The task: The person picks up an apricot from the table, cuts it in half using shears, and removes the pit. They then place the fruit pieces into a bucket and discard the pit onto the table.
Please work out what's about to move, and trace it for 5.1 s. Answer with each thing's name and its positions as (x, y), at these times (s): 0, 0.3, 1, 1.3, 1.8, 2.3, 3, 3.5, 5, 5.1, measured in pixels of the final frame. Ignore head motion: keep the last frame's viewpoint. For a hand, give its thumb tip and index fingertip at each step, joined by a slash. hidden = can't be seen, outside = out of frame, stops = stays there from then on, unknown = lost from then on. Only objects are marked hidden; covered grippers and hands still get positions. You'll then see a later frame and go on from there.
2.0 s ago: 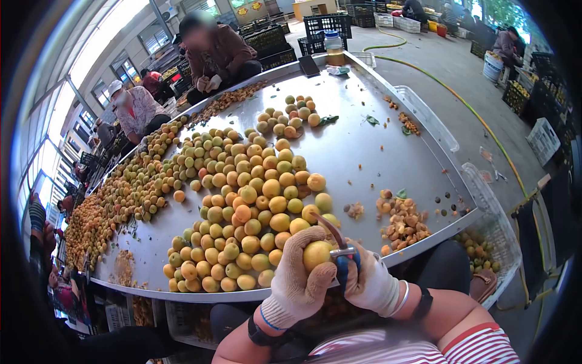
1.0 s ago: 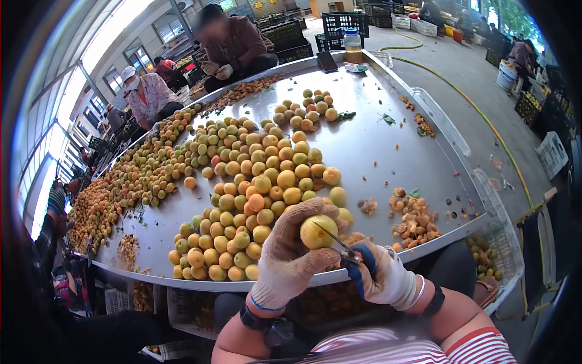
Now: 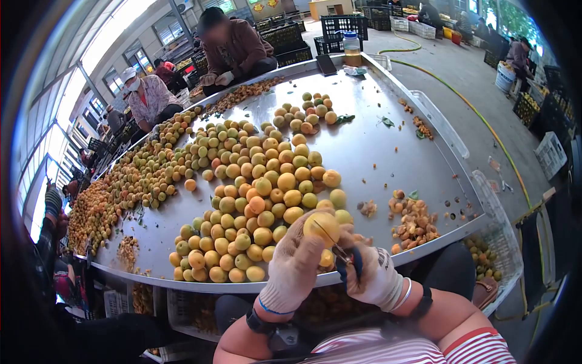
curved knife with red handle: (342, 254) (349, 255) (357, 225) (361, 230) (371, 240) (457, 221) (444, 229) (422, 203) (378, 209) (375, 217)
yellow-orange apricot: (321, 230) (325, 232) (334, 246) (346, 255) (340, 245) (349, 258) (371, 262) hidden hidden hidden
yellow-green apricot with orange side: (315, 221) (315, 221) (315, 221) (315, 221) (315, 221) (315, 221) (315, 221) (315, 221) (324, 227) (326, 232)
left hand: (331, 244)/(327, 209) (331, 238)/(324, 204) (327, 243)/(329, 221) (348, 248)/(351, 238) (322, 222)/(351, 242) (345, 264)/(363, 234) (370, 271)/(376, 241) (374, 257)/(377, 239) (342, 243)/(326, 206) (340, 247)/(330, 200)
right hand: (340, 261)/(342, 250) (344, 262)/(345, 251) (350, 238)/(345, 232) (347, 245)/(354, 238) (353, 264)/(356, 253) (418, 226)/(416, 253) (406, 221)/(396, 248) (402, 200)/(397, 211) (377, 223)/(371, 220) (381, 229)/(370, 230)

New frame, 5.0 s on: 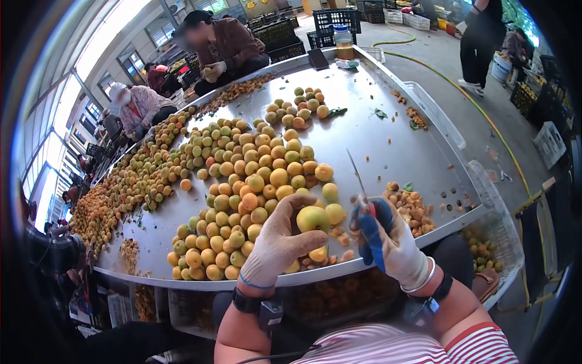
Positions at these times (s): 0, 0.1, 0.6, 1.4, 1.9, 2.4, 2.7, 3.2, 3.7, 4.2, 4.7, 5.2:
curved knife with red handle: (366, 202) (362, 210) (354, 244) (342, 240) (359, 221) (340, 253) (345, 251) (361, 245) (386, 206) (356, 259) (343, 267) (335, 262)
yellow-green apricot with orange side: (313, 221) (312, 227) (323, 244) (323, 245) (315, 230) (309, 232) (314, 232) (318, 251) (347, 251) (314, 245) (306, 245) (299, 230)
left hand: (329, 237)/(314, 200) (325, 242)/(316, 194) (344, 273)/(335, 221) (348, 266)/(329, 228) (330, 256)/(318, 202) (317, 260)/(310, 201) (326, 260)/(313, 204) (335, 280)/(310, 218) (348, 283)/(329, 229) (330, 276)/(302, 217) (328, 267)/(290, 222) (260, 230)/(291, 213)
right hand: (364, 216)/(358, 213) (368, 223)/(357, 224) (357, 253)/(354, 261) (341, 251)/(333, 246) (372, 223)/(349, 245) (347, 261)/(340, 257) (346, 259)/(337, 257) (356, 255)/(347, 253) (367, 237)/(363, 214) (355, 265)/(353, 254) (345, 274)/(343, 262) (335, 270)/(338, 259)

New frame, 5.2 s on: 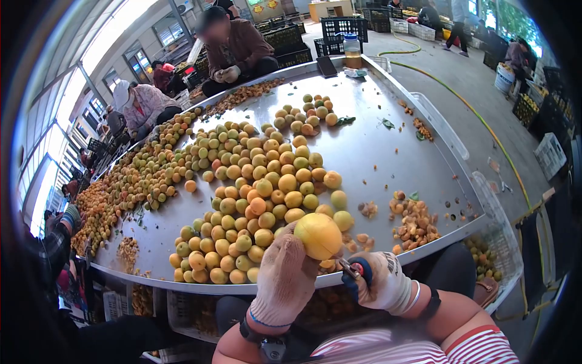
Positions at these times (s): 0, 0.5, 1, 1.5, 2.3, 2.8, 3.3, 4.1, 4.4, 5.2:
curved knife with red handle: (348, 268) (352, 266) (337, 261) (372, 229) (376, 244) (403, 213) (458, 218) (470, 246) (492, 260) (508, 253)
yellow-green apricot with orange side: (317, 236) (332, 244) (286, 226) (348, 249) (354, 251) (349, 256) (360, 260) (387, 274) hidden hidden
left hand: (282, 235)/(308, 218) (335, 263)/(331, 221) (278, 237)/(291, 204) (352, 258)/(339, 230) (355, 268)/(355, 246) (341, 234)/(361, 256) (364, 266)/(372, 238) (380, 292)/(397, 275) (426, 310)/(428, 271) (425, 329)/(441, 299)
right hand: (348, 275)/(351, 265) (348, 276)/(352, 262) (344, 271)/(346, 263) (352, 248)/(356, 228) (355, 253)/(364, 239) (376, 236)/(369, 229) (408, 237)/(408, 255) (448, 240)/(442, 235) (477, 259)/(464, 258) (489, 257)/(474, 264)

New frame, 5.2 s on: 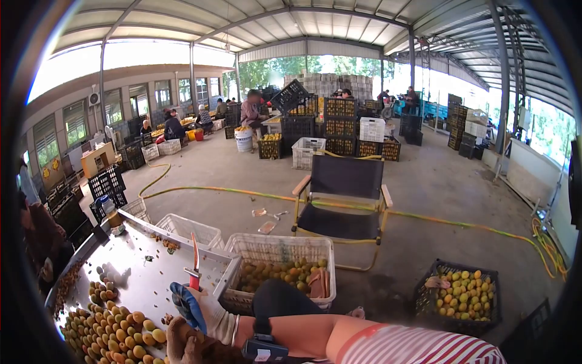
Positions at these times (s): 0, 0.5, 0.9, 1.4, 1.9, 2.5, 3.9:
curved knife with red handle: (194, 273) (193, 280) (185, 294) (180, 288) (168, 283) (170, 286) (144, 286)
left hand: (195, 340)/(185, 321) (192, 335)/(193, 322) (195, 340)/(179, 321) (178, 338)/(167, 319) (151, 330)/(150, 321) (145, 335)/(145, 334) (155, 333)/(148, 320)
right hand: (179, 285)/(175, 294) (178, 288)/(180, 299) (171, 302)/(168, 307) (164, 288)/(169, 298) (153, 283)/(154, 293) (157, 286)/(157, 297) (144, 296)/(146, 290)

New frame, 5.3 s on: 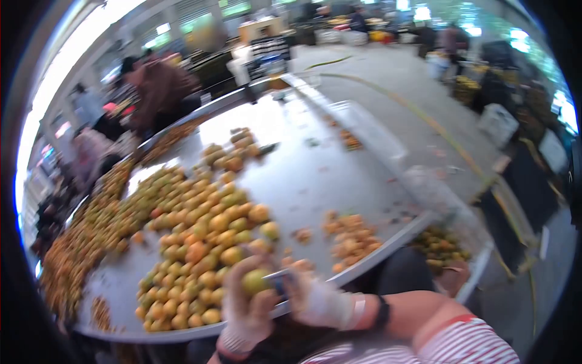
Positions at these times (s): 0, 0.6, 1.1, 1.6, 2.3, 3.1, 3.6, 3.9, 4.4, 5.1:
curved knife with red handle: (277, 274) (280, 260) (272, 260) (270, 255) (279, 269) (279, 302) (269, 298) (271, 293) (273, 289) (265, 286)
greenish-yellow apricot: (256, 282) (266, 265) (271, 266) (272, 267) (233, 276) (231, 289) (225, 286) (237, 279) (245, 276) (198, 274)
left hand: (268, 291)/(253, 263) (272, 275)/(260, 249) (277, 273)/(273, 259) (281, 275)/(274, 260) (234, 289)/(234, 253) (262, 310)/(225, 271) (242, 308)/(221, 266) (250, 289)/(231, 255) (256, 290)/(253, 259) (179, 281)/(203, 254)
right hand: (279, 285)/(281, 275) (283, 273)/(278, 269) (277, 269)/(276, 268) (276, 260)/(277, 280) (279, 274)/(278, 281) (283, 310)/(275, 298) (273, 307)/(266, 291) (272, 300)/(268, 287) (273, 295)/(268, 285) (270, 292)/(270, 286)

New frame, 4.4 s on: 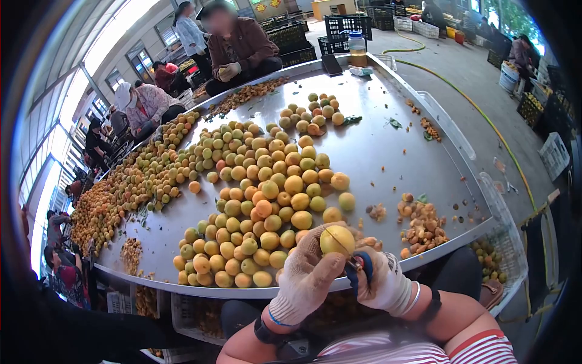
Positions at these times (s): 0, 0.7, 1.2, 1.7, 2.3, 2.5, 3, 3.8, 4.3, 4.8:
curved knife with red handle: (353, 262) (342, 257) (374, 229) (376, 225) (376, 228) (370, 233) (389, 206) (405, 243) (414, 252) (489, 246)
greenish-yellow apricot: (336, 242) (285, 232) hidden hidden hidden hidden (347, 261) (303, 295) (346, 262) (383, 286)
left hand: (350, 259)/(342, 226) (263, 238)/(290, 211) (353, 256)/(348, 243) (355, 249)/(352, 244) (350, 246)/(354, 247) (346, 244)/(352, 250) (335, 240)/(352, 267) (295, 297)/(319, 263) (348, 269)/(350, 235) (384, 295)/(391, 262)
right hand: (351, 268)/(350, 257) (345, 265)/(348, 258) (353, 245)/(358, 238) (359, 238)/(361, 237) (358, 241)/(363, 241) (358, 245)/(364, 243) (360, 244)/(363, 231) (377, 301)/(379, 275) (389, 271)/(386, 276) (449, 247)/(429, 271)

